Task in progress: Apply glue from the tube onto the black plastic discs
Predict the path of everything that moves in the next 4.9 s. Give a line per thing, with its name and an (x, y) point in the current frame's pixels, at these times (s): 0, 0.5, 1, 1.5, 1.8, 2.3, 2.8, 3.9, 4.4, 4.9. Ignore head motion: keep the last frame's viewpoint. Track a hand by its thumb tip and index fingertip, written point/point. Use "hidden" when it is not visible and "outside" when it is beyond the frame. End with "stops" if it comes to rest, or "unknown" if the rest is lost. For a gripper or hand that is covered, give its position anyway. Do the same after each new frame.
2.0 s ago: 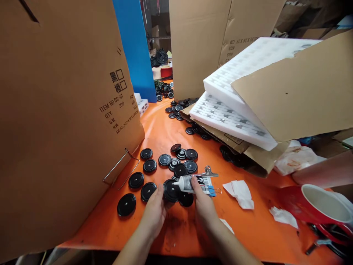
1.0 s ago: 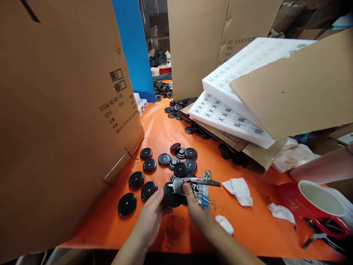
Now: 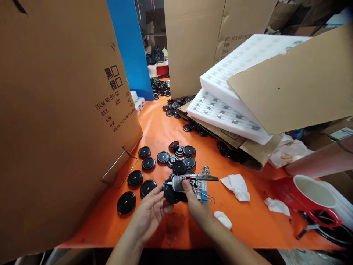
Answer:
glue tube with binder clips: (190, 185) (191, 183) (189, 184) (202, 173) (203, 173) (195, 177) (192, 180) (194, 182) (193, 184) (196, 175)
black plastic disc: (172, 191) (170, 191) (164, 186) (159, 172) stops
black plastic disc: hidden hidden (175, 180) (175, 180) (176, 180) (174, 185) (174, 188) (177, 187) (171, 186) (162, 169)
left hand: (165, 190)/(169, 184) (167, 190)/(167, 182) (161, 186)/(160, 177) (163, 176)/(165, 166) (180, 188)/(186, 176) (166, 176)/(176, 177) (167, 178)/(176, 180) (172, 185)/(176, 179) (169, 188)/(167, 175) (157, 166)/(159, 161)
right hand: (184, 181)/(180, 178) (185, 179)/(182, 176) (182, 182)/(180, 181) (200, 167)/(197, 166) (200, 167)/(194, 169) (191, 171)/(186, 173) (187, 174)/(183, 175) (188, 178)/(185, 174) (187, 180)/(185, 181) (192, 169)/(190, 169)

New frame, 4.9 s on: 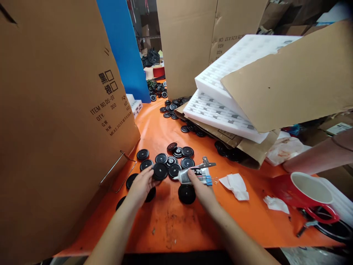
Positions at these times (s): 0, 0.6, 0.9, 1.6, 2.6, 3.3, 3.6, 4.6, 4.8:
glue tube with binder clips: (194, 176) (207, 172) (205, 172) (189, 181) (191, 186) (193, 184) (194, 184) (209, 172) (211, 170)
black plastic disc: (160, 172) (154, 148) stops
black plastic disc: (161, 158) (161, 158) (160, 160) (170, 191) (172, 192) (173, 191) (170, 190) (146, 143) (145, 143)
left hand: (155, 168)/(157, 163) (163, 155)/(160, 154) (165, 160)/(160, 160) (163, 177)/(174, 182) (166, 185)/(173, 181) (170, 191)/(174, 182) (169, 193)/(168, 178) (147, 138)/(147, 136) (162, 156)/(168, 151)
right hand: (189, 170)/(188, 170) (204, 166)/(200, 170) (201, 164)/(196, 166) (183, 176)/(180, 173) (185, 181)/(184, 177) (187, 180)/(186, 177) (187, 181)/(185, 179) (205, 166)/(203, 166) (207, 165)/(205, 164)

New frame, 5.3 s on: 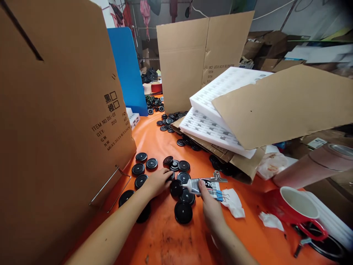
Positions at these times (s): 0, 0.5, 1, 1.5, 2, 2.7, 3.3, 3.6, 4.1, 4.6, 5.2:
glue tube with binder clips: (204, 188) (195, 192) (194, 195) (195, 198) (196, 198) (195, 197) (195, 198) (202, 186) (214, 183) (206, 182) (191, 193)
black plastic disc: (169, 176) (174, 199) (175, 203) (175, 204) (177, 203) (176, 204) (171, 201) (160, 177) (155, 163) (150, 152) (150, 152)
black plastic disc: (168, 161) (168, 161) (168, 161) (168, 161) (168, 161) (168, 161) (168, 161) (168, 161) (168, 161) (166, 176) (171, 202)
left hand: (172, 181)/(175, 172) (166, 189)/(174, 190) (168, 193)/(176, 193) (167, 195)/(173, 194) (171, 198)/(175, 193) (170, 199)/(174, 195) (170, 204)/(166, 190) (157, 175)/(157, 169) (162, 152)/(161, 149) (169, 171)/(169, 172) (163, 187)/(175, 190)
right hand: (200, 180)/(196, 181) (191, 184)/(187, 183) (188, 190)/(184, 188) (189, 193)/(187, 189) (190, 191)/(188, 188) (189, 191)/(187, 188) (189, 193)/(187, 195) (197, 179)/(193, 180) (210, 176)/(208, 179) (202, 174)/(196, 177) (184, 187)/(180, 185)

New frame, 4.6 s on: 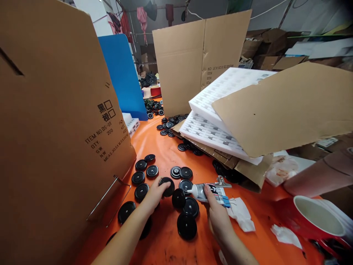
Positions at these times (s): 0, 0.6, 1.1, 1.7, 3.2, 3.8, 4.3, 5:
glue tube with binder clips: (209, 194) (193, 208) (193, 213) (192, 215) (199, 207) (214, 201) (206, 205) (194, 212)
black plastic disc: (167, 186) (172, 217) (173, 221) (172, 222) (164, 203) (160, 184) stops
black plastic disc: (178, 199) (178, 199) (178, 199) (178, 199) (178, 199) (180, 201) (172, 214) (173, 220)
left hand: (170, 181)/(170, 182) (163, 201)/(176, 204) (164, 211)/(173, 204) (165, 216)/(172, 210) (161, 201)/(163, 191) (182, 204)/(181, 191) (168, 200)/(173, 205) (163, 203)/(178, 208)
right hand: (205, 186)/(199, 187) (185, 202)/(181, 198) (185, 208)/(182, 200) (185, 209)/(182, 204) (191, 202)/(189, 201) (209, 193)/(205, 193) unknown

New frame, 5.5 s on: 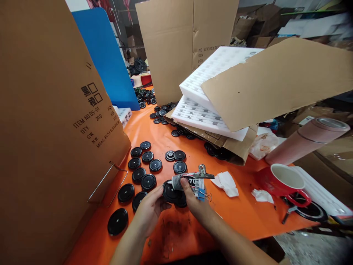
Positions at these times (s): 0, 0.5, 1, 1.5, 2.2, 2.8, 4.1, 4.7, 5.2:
glue tube with binder clips: (188, 184) (190, 184) (190, 183) (192, 182) (205, 168) (210, 169) (192, 179) stops
black plastic disc: (171, 191) (173, 191) (173, 190) (172, 189) (160, 152) stops
black plastic disc: (170, 156) (170, 156) (170, 156) (170, 156) (170, 156) (172, 154) (175, 187) stops
left hand: (165, 188)/(171, 184) (167, 189)/(172, 184) (167, 189)/(171, 182) (169, 190)/(167, 180) (158, 151)/(158, 147) (176, 162)/(179, 153) (168, 182)/(174, 181) (172, 187)/(175, 179) (170, 184)/(175, 179)
right hand: (183, 179)/(181, 176) (183, 179)/(182, 176) (184, 178)/(182, 176) (185, 177)/(183, 178) (200, 163)/(197, 163) (206, 162)/(204, 163) (186, 175)/(184, 171) stops

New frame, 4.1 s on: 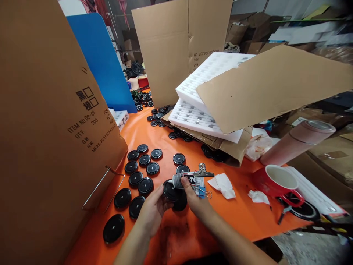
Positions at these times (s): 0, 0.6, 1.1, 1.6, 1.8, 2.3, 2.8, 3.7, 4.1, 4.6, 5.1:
glue tube with binder clips: (189, 183) (190, 184) (190, 183) (192, 182) (192, 183) (199, 172) (209, 171) (194, 175) (188, 179) (187, 182) (188, 182)
black plastic disc: (172, 191) (173, 190) (173, 190) (172, 190) (170, 188) (159, 159) (156, 155) (149, 145) stops
black plastic disc: (179, 159) (179, 159) (179, 159) (179, 159) (179, 159) (179, 159) (179, 159) (172, 184) (170, 190) stops
left hand: (165, 185)/(171, 184) (169, 191)/(172, 182) (167, 188)/(172, 183) (169, 191)/(167, 181) (169, 190)/(165, 179) (156, 161)/(156, 156) unknown
right hand: (183, 178)/(181, 175) (183, 179)/(181, 176) (184, 177)/(180, 175) (185, 177)/(184, 177) (185, 178)/(183, 183) (195, 166)/(192, 167) (206, 164)/(204, 165) (189, 169)/(184, 171) (182, 174)/(179, 174) (181, 178)/(180, 175) (181, 178)/(180, 176)

